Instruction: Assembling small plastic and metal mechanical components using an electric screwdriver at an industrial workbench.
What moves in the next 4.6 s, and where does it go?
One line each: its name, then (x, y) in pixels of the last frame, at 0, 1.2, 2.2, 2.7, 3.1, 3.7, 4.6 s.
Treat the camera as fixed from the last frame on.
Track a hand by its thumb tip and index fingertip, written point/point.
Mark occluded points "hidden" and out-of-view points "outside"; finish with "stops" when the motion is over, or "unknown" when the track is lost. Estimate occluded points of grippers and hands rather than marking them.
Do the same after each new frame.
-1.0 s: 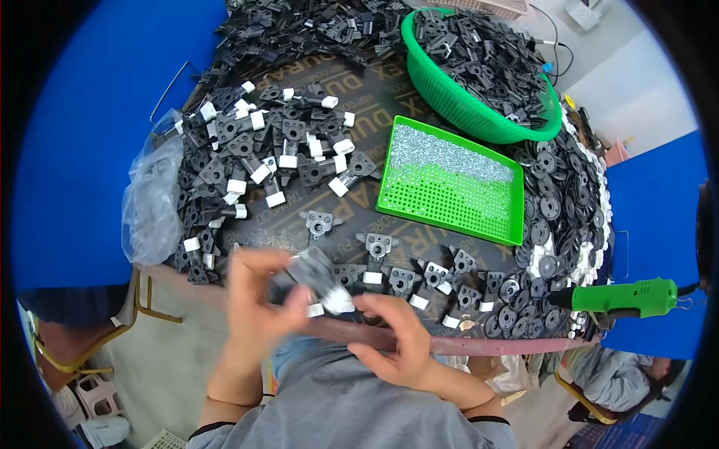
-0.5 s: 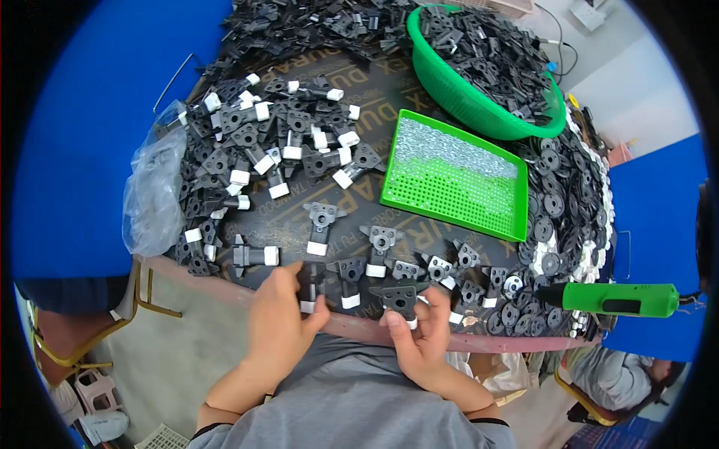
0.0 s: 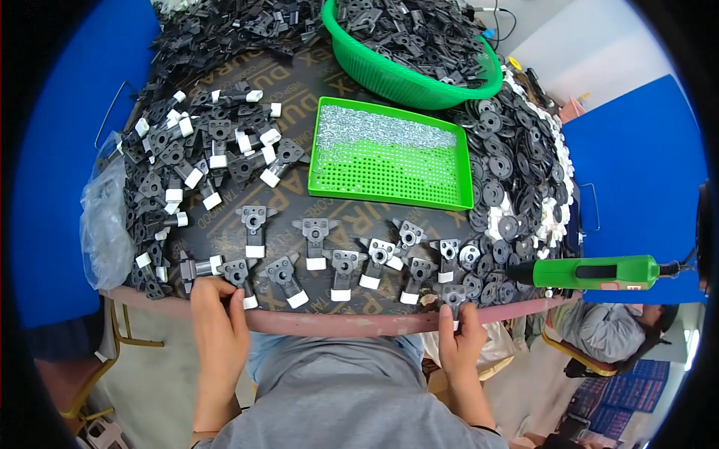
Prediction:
black plastic bracket with white tip: (453, 300) hidden (440, 288) (439, 300) stops
left hand: (236, 296)/(227, 295) (355, 290)/(364, 246) (392, 316)/(397, 298) (296, 194)/(292, 145) (91, 222)/(90, 214) (116, 219)/(111, 206) (118, 209)/(117, 205)
right hand: (442, 309)/(451, 319) (415, 272)/(429, 256) (422, 283)/(428, 265) (434, 271)/(436, 267) (436, 267)/(436, 262) (448, 252)/(447, 245) (455, 241)/(455, 234)

